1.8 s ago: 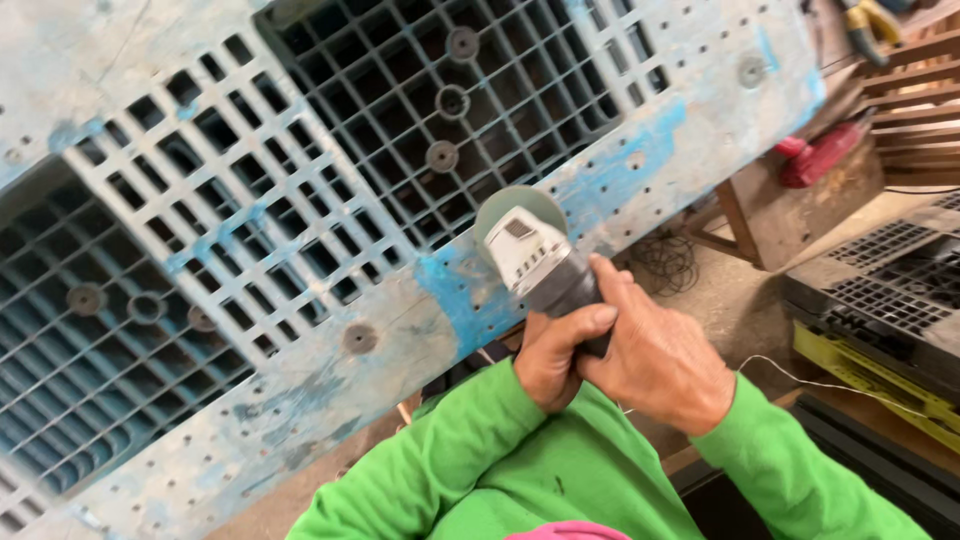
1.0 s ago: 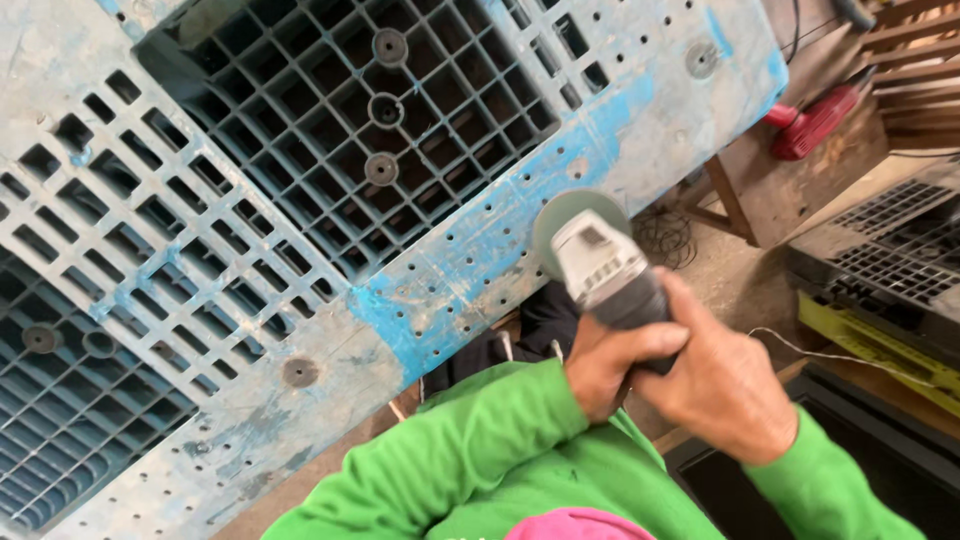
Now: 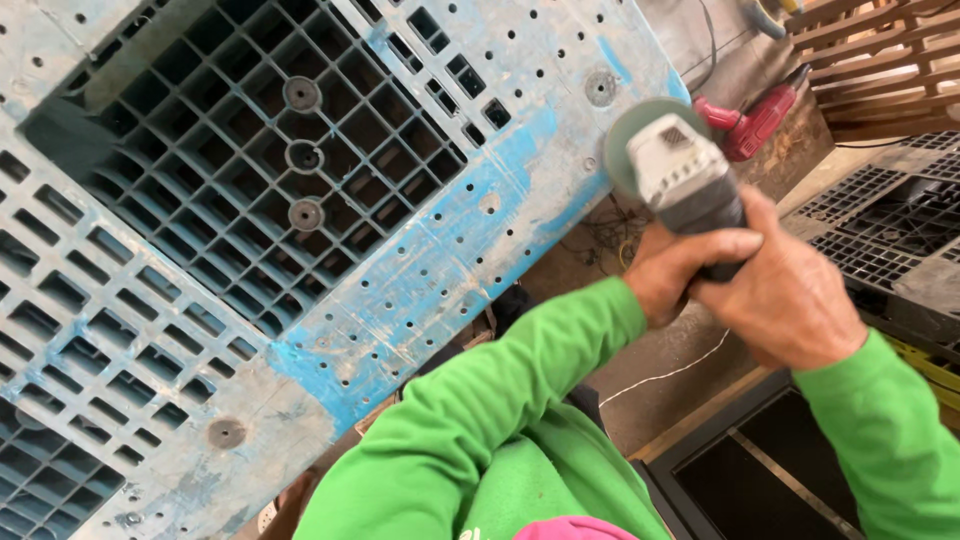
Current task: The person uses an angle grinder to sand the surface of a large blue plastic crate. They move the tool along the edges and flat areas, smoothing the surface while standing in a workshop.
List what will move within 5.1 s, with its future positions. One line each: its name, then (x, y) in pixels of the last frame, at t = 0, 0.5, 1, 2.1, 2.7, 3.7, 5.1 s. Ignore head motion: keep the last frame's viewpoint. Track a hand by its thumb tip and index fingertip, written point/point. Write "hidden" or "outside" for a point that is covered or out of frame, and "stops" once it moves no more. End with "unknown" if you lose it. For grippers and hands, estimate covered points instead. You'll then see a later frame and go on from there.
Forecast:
angle grinder with green disc: (698, 206) (540, 361) (705, 158) (658, 185) (681, 196) (578, 127) (507, 10)
left hand: (744, 243)/(748, 202) (589, 382)/(589, 324) (759, 181)/(756, 147) (722, 190)/(714, 161) (743, 197)/(728, 168) (629, 100)/(620, 69) outside
right hand: (695, 278)/(740, 179) (587, 416)/(579, 303) (716, 238)/(739, 124) (687, 254)/(686, 136) (710, 256)/(696, 143) (634, 180)/(591, 69) (562, 86)/outside

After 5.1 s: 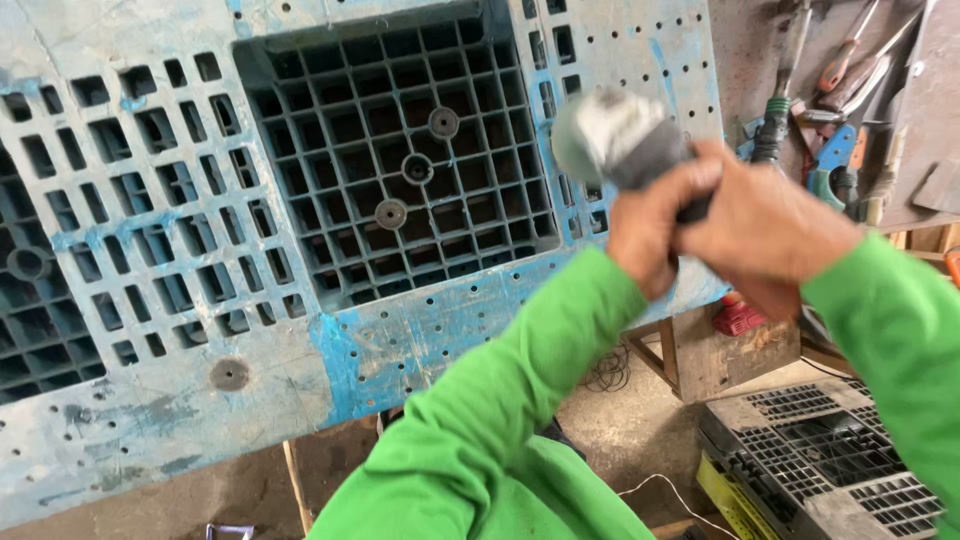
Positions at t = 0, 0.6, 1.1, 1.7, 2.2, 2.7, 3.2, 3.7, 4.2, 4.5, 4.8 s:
angle grinder with green disc: (657, 160) (659, 138) (626, 99) (414, 32) (354, 17) outside outside outside outside outside outside
left hand: (702, 175)/(705, 166) (703, 157)/(705, 154) (672, 116)/(677, 114) (462, 52)/(469, 42) (390, 27)/(410, 22) outside/(632, 3) outside/(651, 2) outside outside outside outside/(558, 4)
right hand: (676, 232)/(698, 171) (665, 209)/(696, 138) (632, 167)/(668, 108) (438, 111)/(454, 9) (364, 93)/outside (565, 54)/outside (598, 56)/outside (305, 23)/outside (578, 4)/outside (620, 20)/outside (517, 55)/outside

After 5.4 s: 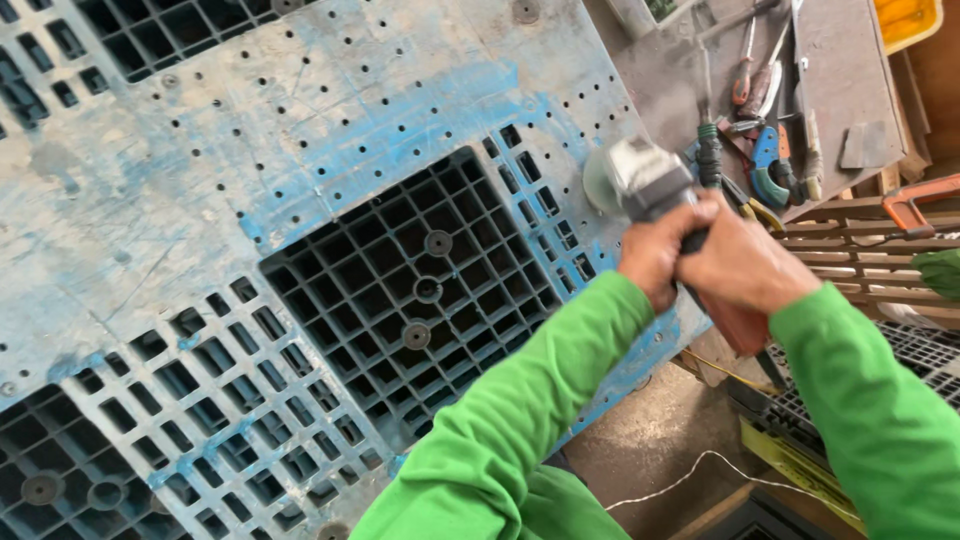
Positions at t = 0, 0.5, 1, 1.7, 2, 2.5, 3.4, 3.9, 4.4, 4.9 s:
angle grinder with green disc: (667, 199) (603, 166) (611, 171) (577, 186) (570, 180) (548, 159) (717, 236) (710, 138) (658, 123) (689, 135)
left hand: (706, 210)/(709, 205) (640, 179)/(642, 179) (648, 181)/(648, 176) (621, 184)/(617, 175) (613, 181)/(611, 174) (585, 164)/(581, 155) (766, 243)/(755, 233) (750, 142)/(745, 142) (702, 123)/(702, 120) (727, 140)/(726, 143)
right hand: (679, 255)/(705, 197) (625, 223)/(640, 170) (626, 228)/(643, 163) (615, 236)/(607, 173) (612, 238)/(603, 177) (581, 224)/(576, 148) (736, 281)/(738, 223) (736, 190)/(741, 139) (695, 179)/(701, 127) (721, 190)/(723, 139)

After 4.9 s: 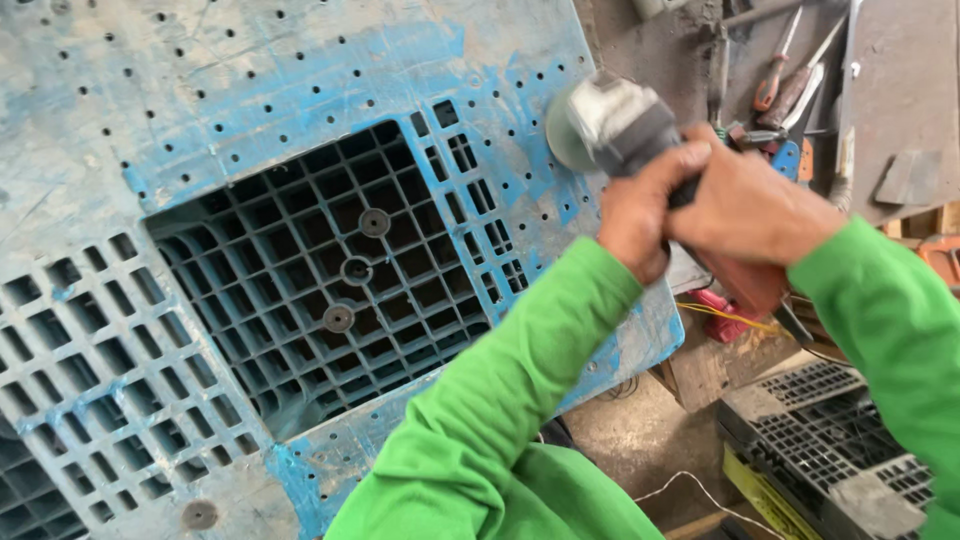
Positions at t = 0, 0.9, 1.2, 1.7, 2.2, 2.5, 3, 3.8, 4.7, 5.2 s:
angle grinder with green disc: (651, 144) (723, 297) (685, 192) (651, 270) (611, 269) (596, 254) (573, 225) (626, 295) (705, 308) (727, 302)
left hand: (689, 157)/(695, 160) (777, 310)/(771, 299) (730, 218)/(734, 217) (702, 299)/(700, 285) (659, 296)/(657, 274) (645, 282)/(644, 266) (613, 246)/(620, 238) (671, 319)/(669, 297) (749, 331)/(741, 314) (772, 335)/(770, 322)
right hand: (672, 215)/(693, 155) (728, 349)/(753, 281) (703, 268)/(728, 209) (665, 336)/(692, 278) (630, 330)/(650, 264) (608, 327)/(633, 253) (605, 305)/(623, 232) (644, 358)/(661, 275) (716, 369)/(735, 299) (732, 362)/(756, 313)

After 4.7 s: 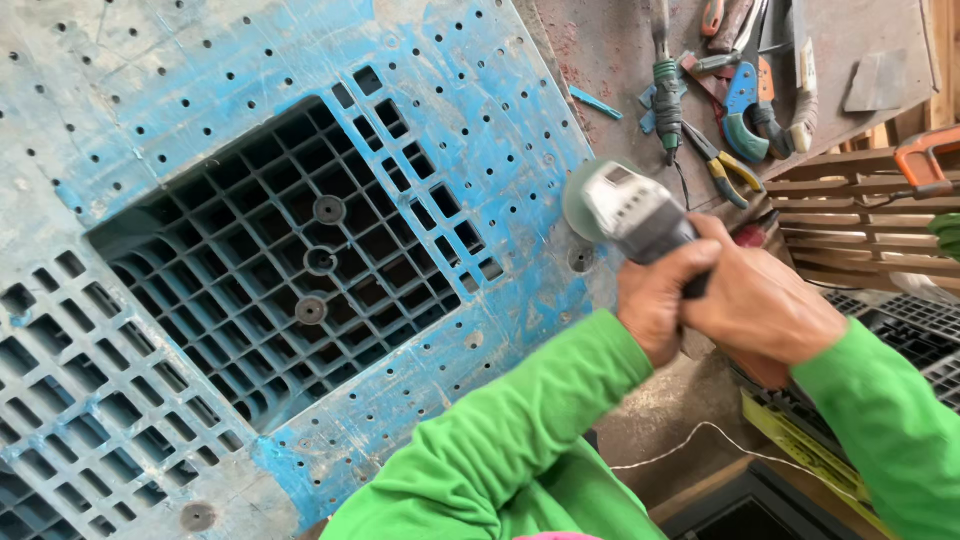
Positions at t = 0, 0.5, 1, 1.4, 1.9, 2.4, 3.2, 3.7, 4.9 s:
angle grinder with green disc: (658, 234) (681, 225) (658, 280) (632, 302) (683, 363) (705, 319) (703, 362) (686, 351) (626, 434)
left hand: (703, 248)/(697, 234) (728, 249)/(727, 237) (706, 293)/(700, 271) (677, 313)/(674, 285) (727, 396)/(724, 366) (761, 341)/(759, 313) (743, 397)/(743, 372) (730, 382)/(728, 353) (655, 481)/(661, 455)
right hand: (676, 293)/(688, 219) (692, 283)/(713, 231) (679, 330)/(688, 263) (650, 362)/(658, 270) (679, 419)/(714, 334) (712, 375)/(736, 294) (695, 418)/(731, 345) (686, 414)/(725, 323) (615, 489)/(664, 420)

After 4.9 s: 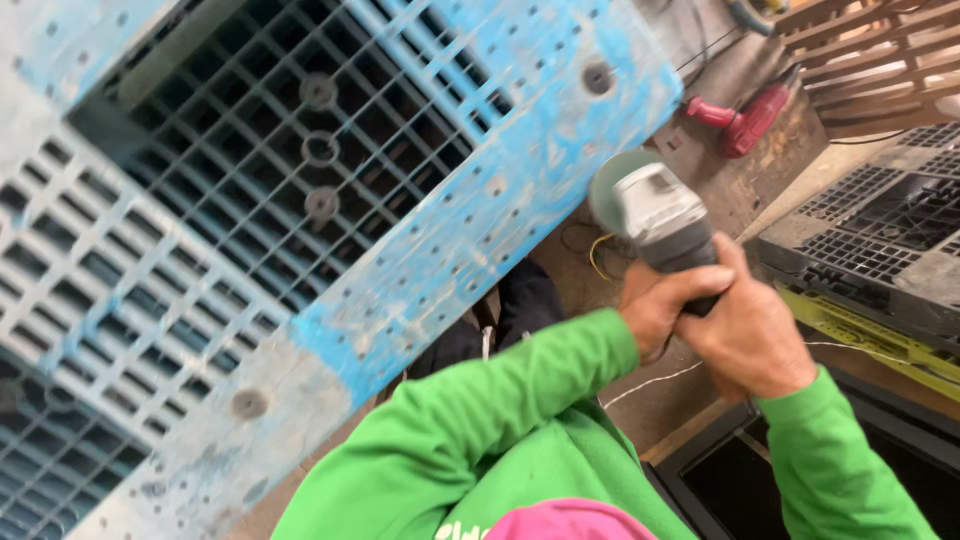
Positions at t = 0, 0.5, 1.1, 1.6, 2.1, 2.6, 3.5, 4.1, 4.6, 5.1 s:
angle grinder with green disc: (678, 246) (493, 374) (391, 454) outside (417, 437) (352, 473) (342, 403) (280, 427) (172, 416) (138, 361)
left hand: (719, 276)/(720, 258) (529, 401)/(533, 364) (418, 468)/(414, 425) outside/(340, 497) (434, 474)/(437, 427) (365, 509)/(372, 454) (362, 437)/(380, 388) (293, 458)/(315, 415) (188, 428)/(213, 382) (143, 373)/(168, 325)
right hand: (674, 306)/(717, 224) (515, 435)/(516, 327) (434, 504)/(396, 397) outside/(295, 496) (452, 498)/(440, 380) (391, 529)/(373, 423) (366, 476)/(360, 369) (313, 491)/(306, 383) (191, 489)/(177, 386) (166, 425)/(154, 321)

